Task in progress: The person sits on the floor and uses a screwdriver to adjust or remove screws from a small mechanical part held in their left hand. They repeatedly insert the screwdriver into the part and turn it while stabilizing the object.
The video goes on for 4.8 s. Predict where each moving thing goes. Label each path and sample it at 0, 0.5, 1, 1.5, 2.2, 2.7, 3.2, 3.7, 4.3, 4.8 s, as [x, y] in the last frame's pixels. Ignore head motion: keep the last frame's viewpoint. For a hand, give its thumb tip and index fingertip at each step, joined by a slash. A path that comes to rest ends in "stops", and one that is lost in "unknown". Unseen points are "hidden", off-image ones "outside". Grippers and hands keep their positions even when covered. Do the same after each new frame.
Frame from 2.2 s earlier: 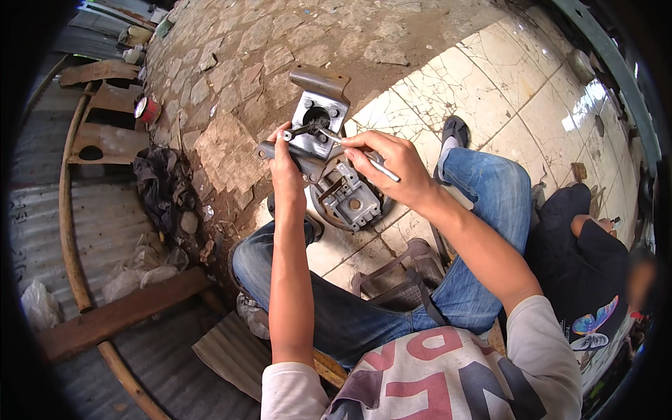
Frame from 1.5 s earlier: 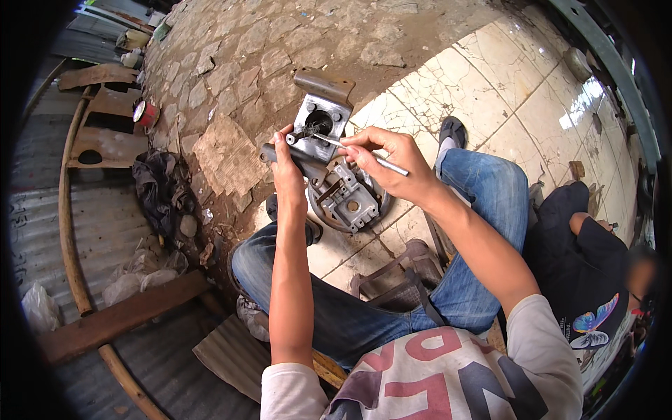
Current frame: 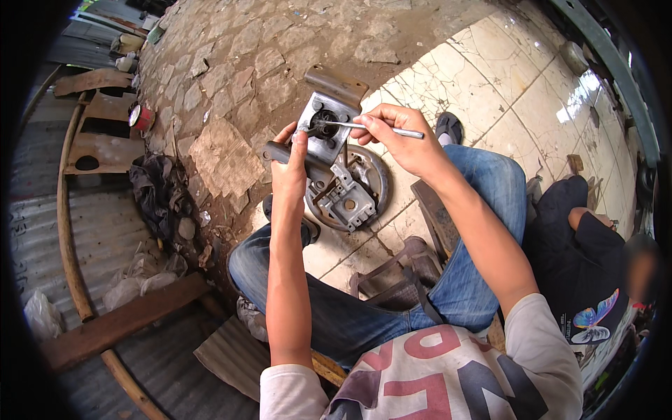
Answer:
metal housing with bracket and connecting rod: [322, 127] [324, 124] [323, 123] [316, 123] [319, 132] [311, 132] stops
slim silver screwdriver-like tool: [372, 129] [372, 132] [364, 143] [352, 154] [361, 149] [352, 160] [351, 151] [357, 151] [355, 150] [352, 157]
left hand: [302, 130]/[295, 126] [322, 136]/[295, 125] [306, 136]/[294, 127] [295, 128]/[294, 130] [271, 130]/[301, 138] [275, 130]/[291, 135] stops
right hand: [363, 122]/[355, 127] [362, 126]/[355, 128] [356, 139]/[352, 132] [345, 151]/[344, 148] [353, 148]/[354, 144] [345, 154]/[345, 152] [341, 155]/[341, 150] [345, 152]/[347, 148] [343, 155]/[344, 148] [344, 153]/[340, 147]

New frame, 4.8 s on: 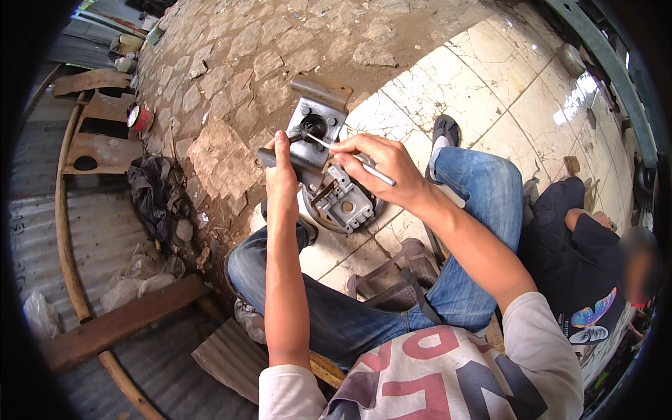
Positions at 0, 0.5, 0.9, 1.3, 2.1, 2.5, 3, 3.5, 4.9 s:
slim silver screwdriver-like tool: [351, 159] [351, 154] [355, 151] [354, 150] [358, 144] [350, 160] [355, 151] [359, 144] [356, 155]
left hand: [275, 135]/[289, 139] [275, 134]/[289, 138] [276, 135]/[289, 139] [278, 135]/[292, 141] [279, 135]/[290, 138] [278, 135]/[288, 139] [279, 135]/[290, 137] [280, 134]/[291, 138] [294, 130]/[294, 134]
right hand: [343, 155]/[339, 149] [343, 151]/[341, 145] [343, 151]/[344, 146] [345, 149]/[345, 145] [346, 147]/[344, 143] [341, 153]/[341, 149] [345, 147]/[341, 143] [349, 143]/[345, 138] [344, 153]/[346, 141]

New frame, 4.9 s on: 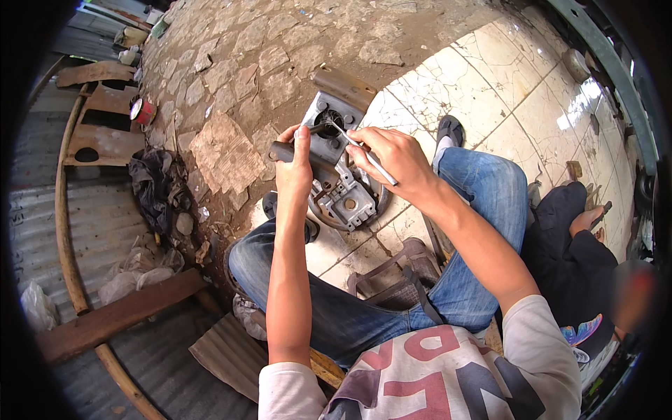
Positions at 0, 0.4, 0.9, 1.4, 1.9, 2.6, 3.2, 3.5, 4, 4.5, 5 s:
left hand: [301, 125]/[300, 129] [299, 124]/[299, 130] [296, 127]/[297, 133] [287, 128]/[299, 135] [283, 126]/[297, 131] [271, 125]/[294, 131] [287, 128]/[293, 134] [287, 127]/[292, 132] [292, 127]/[295, 127] [293, 129]/[294, 129] [283, 131]/[292, 129]

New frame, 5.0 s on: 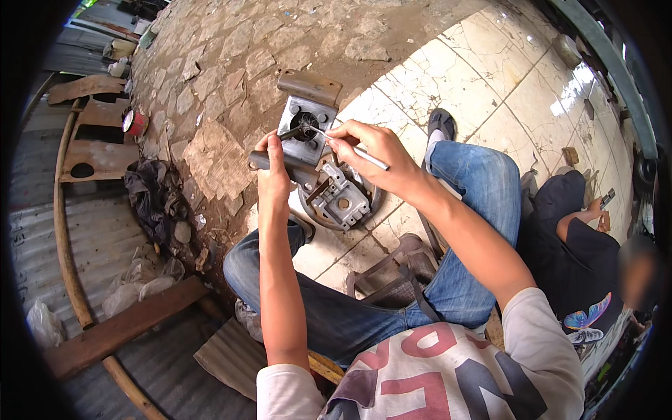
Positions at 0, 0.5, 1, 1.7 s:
right hand: [334, 152]/[329, 142] [333, 151]/[329, 140] [338, 148]/[332, 139] [340, 140]/[333, 139]

